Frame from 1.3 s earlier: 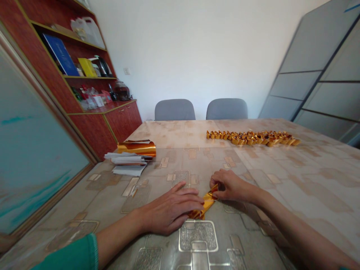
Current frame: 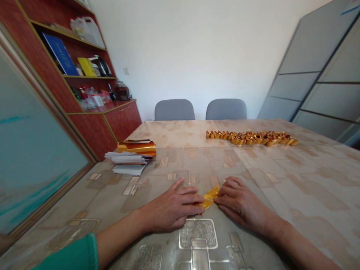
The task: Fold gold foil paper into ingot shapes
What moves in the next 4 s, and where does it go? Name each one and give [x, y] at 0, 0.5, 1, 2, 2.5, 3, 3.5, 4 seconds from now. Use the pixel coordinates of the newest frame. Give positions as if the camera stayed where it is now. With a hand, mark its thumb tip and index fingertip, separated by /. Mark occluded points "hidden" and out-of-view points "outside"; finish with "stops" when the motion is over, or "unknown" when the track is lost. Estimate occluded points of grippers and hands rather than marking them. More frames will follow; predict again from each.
left hand: [187, 216]/[206, 215] [187, 216]/[205, 215] [188, 215]/[203, 218] [190, 217]/[202, 219] [190, 214]/[205, 216] [190, 216]/[208, 214] [191, 211]/[205, 211] [188, 206]/[201, 211]
right hand: [218, 204]/[216, 210] [221, 201]/[216, 204] [219, 199]/[213, 202] [213, 194]/[211, 194] [213, 199]/[214, 196] [223, 206]/[212, 206] [213, 206]/[205, 204] [214, 208]/[204, 204]

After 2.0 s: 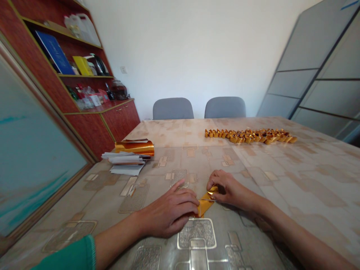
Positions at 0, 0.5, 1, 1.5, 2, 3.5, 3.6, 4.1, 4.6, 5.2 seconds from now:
folded gold foil paper: [205, 204] [204, 204] [209, 195] [203, 202] [202, 200] [203, 199] [204, 199] [205, 200] [199, 173] [199, 172]
left hand: [189, 217]/[201, 219] [189, 213]/[203, 215] [189, 216]/[207, 213] [190, 210]/[204, 210] [187, 206]/[200, 210] [200, 195]/[199, 193] [200, 195]/[199, 194] [198, 196]/[200, 198] [198, 173]/[195, 170] [198, 171]/[195, 168]
right hand: [212, 194]/[209, 193] [212, 198]/[213, 195] [222, 205]/[211, 206] [212, 206]/[204, 203] [213, 208]/[203, 204] [215, 203]/[205, 203] [215, 203]/[206, 204] [213, 193]/[211, 194] [216, 169]/[213, 163] [211, 175]/[207, 172]

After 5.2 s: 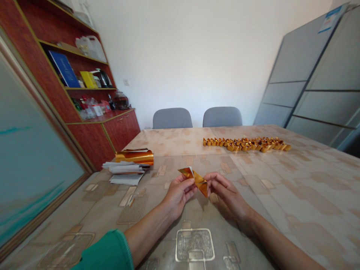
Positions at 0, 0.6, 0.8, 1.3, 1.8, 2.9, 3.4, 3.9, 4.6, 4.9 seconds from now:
left hand: [196, 180]/[193, 176] [199, 186]/[196, 181] [201, 186]/[196, 181] [203, 186]/[197, 184] [203, 187]/[196, 185] [199, 181]/[193, 178] stops
right hand: [209, 184]/[204, 180] [208, 192]/[207, 194] [205, 186]/[209, 191] [202, 187]/[210, 192] [202, 189]/[209, 193] [207, 186]/[208, 179] [207, 184]/[211, 186] stops

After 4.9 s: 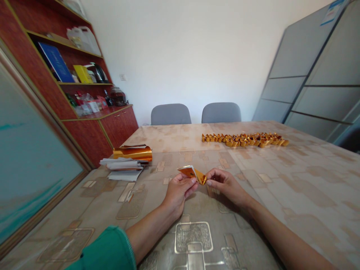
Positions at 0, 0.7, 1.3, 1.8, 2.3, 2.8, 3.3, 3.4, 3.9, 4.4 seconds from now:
left hand: [199, 177]/[192, 175] [204, 181]/[197, 178] [203, 183]/[199, 180] [203, 180]/[197, 179] [203, 182]/[198, 179] [203, 179]/[196, 177] [203, 179]/[195, 176] [203, 179]/[194, 175] [203, 177]/[198, 178] [200, 181]/[204, 179]
right hand: [206, 181]/[208, 181] [201, 184]/[206, 185] [201, 185]/[207, 188] [201, 183]/[207, 186] [200, 181]/[206, 185] [203, 179]/[207, 174] [205, 181]/[209, 173] [205, 181]/[208, 174] [205, 178]/[211, 175] [206, 177]/[212, 175]

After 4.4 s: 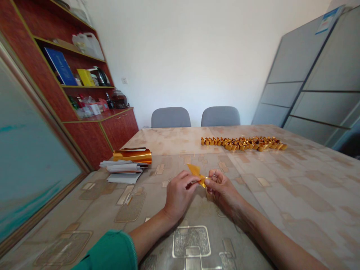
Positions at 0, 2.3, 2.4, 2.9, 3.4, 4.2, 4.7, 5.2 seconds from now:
folded gold foil paper: [197, 175] [198, 185] [199, 184] [197, 182] [199, 184] stops
left hand: [198, 184]/[202, 182] [198, 185]/[193, 184] [199, 185]/[193, 184] [201, 187]/[194, 186] [206, 189]/[200, 189] [204, 187]/[199, 185] [205, 187]/[199, 186] [206, 188]/[202, 186]
right hand: [205, 180]/[211, 178] [206, 193]/[203, 187] [206, 192]/[203, 189] [206, 183]/[208, 189] [201, 185]/[207, 190] [202, 183]/[205, 184] [203, 180]/[207, 187] [205, 185]/[209, 189]

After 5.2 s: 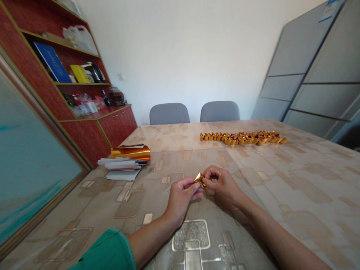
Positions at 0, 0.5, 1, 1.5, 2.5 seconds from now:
left hand: [205, 183]/[201, 181] [204, 184]/[202, 183] [200, 182]/[199, 182] [198, 176]/[194, 178] [197, 175]/[194, 177]
right hand: [204, 180]/[207, 183] [201, 182]/[205, 185] [198, 180]/[201, 186] [199, 178]/[204, 180] [201, 176]/[204, 176]

